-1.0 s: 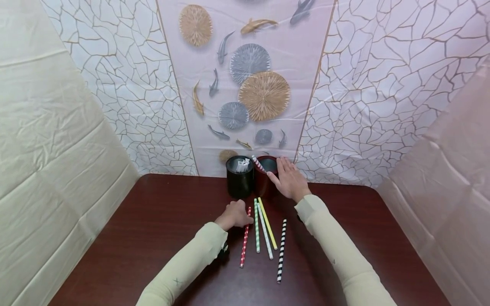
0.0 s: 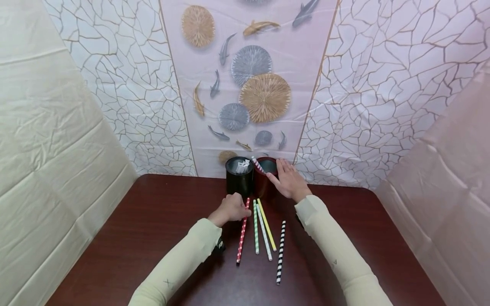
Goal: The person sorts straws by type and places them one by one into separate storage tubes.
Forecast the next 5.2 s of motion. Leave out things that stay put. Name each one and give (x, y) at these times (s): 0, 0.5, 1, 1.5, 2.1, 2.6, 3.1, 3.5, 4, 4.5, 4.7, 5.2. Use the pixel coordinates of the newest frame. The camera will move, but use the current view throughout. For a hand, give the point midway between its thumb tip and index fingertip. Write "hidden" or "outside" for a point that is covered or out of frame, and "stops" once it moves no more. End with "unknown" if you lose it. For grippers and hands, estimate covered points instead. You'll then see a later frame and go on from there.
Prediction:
red straw with white dots: (243, 230) (245, 218) (248, 201) (252, 175) (257, 149) (262, 148) (266, 169) stops
left hand: (251, 214) (253, 202) (257, 185) (258, 160) (262, 136) (263, 136) (264, 142) (261, 142) (257, 157) (256, 178) (256, 187) (257, 205)

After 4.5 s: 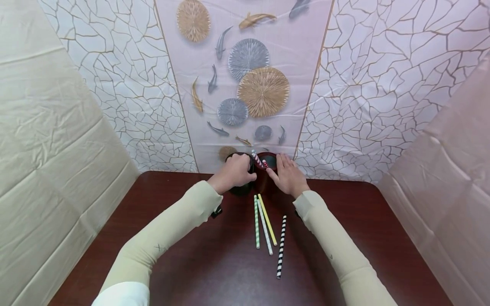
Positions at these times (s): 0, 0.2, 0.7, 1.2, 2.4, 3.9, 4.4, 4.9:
green and white striped straw: (256, 222) (256, 222) (256, 222) (256, 222) (255, 221) (248, 212) (249, 202) (251, 177)
left hand: (255, 174) (255, 183) (257, 200) (259, 208) (259, 201) (254, 195) (253, 183) (256, 157)

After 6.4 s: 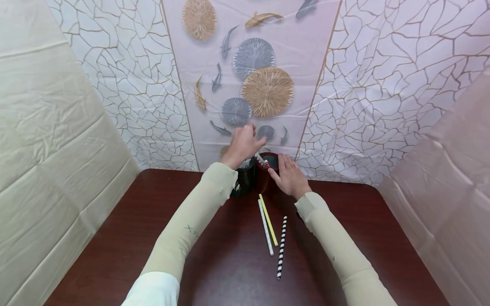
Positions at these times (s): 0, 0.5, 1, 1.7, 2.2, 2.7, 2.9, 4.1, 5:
pale white straw: (266, 227) (266, 227) (266, 227) (266, 227) (266, 227) (266, 227) (266, 227) (260, 228) (252, 214)
left hand: (264, 135) (260, 135) (261, 155) (259, 190) (261, 203) (263, 204) (263, 205) (261, 204) (261, 189)

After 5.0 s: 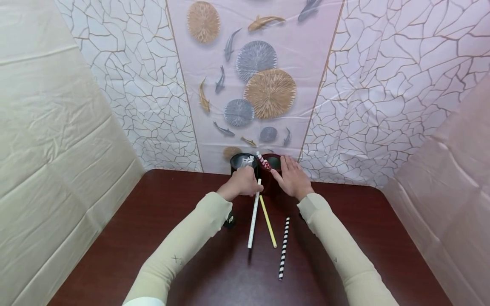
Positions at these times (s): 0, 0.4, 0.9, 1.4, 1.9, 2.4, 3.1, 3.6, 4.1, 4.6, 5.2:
pale white straw: (254, 214) (254, 188) (254, 144) (259, 132) (267, 146) (277, 164) stops
left hand: (264, 190) (262, 162) (259, 122) (257, 115) (263, 131) (265, 133) (260, 149) (262, 171) (266, 196) (270, 208) (270, 202)

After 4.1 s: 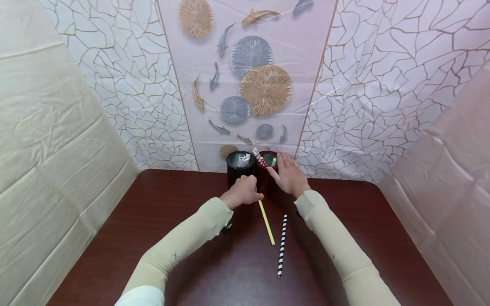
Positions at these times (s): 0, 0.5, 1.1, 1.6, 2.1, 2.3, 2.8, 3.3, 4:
yellow straw: (266, 218) (266, 218) (268, 219) (266, 220) (260, 217) (257, 216) (254, 206) (253, 169) (257, 130)
left hand: (263, 194) (267, 206) (267, 200) (266, 198) (264, 197) (262, 197) (261, 185) (257, 148) (261, 110)

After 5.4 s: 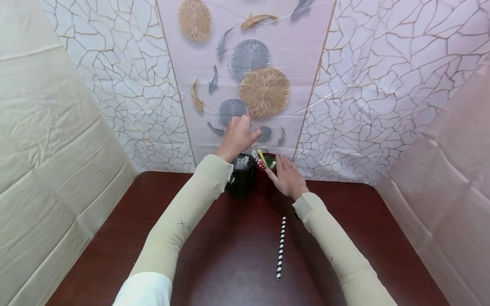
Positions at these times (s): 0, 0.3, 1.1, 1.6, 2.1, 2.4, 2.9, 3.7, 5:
black and white striped straw: (281, 247) (281, 247) (281, 247) (281, 247) (281, 247) (281, 247) (279, 245) (260, 223) (253, 130)
left hand: (260, 131) (259, 134) (270, 191) (277, 224) (285, 228) (287, 230) (285, 228) (265, 207) (257, 117)

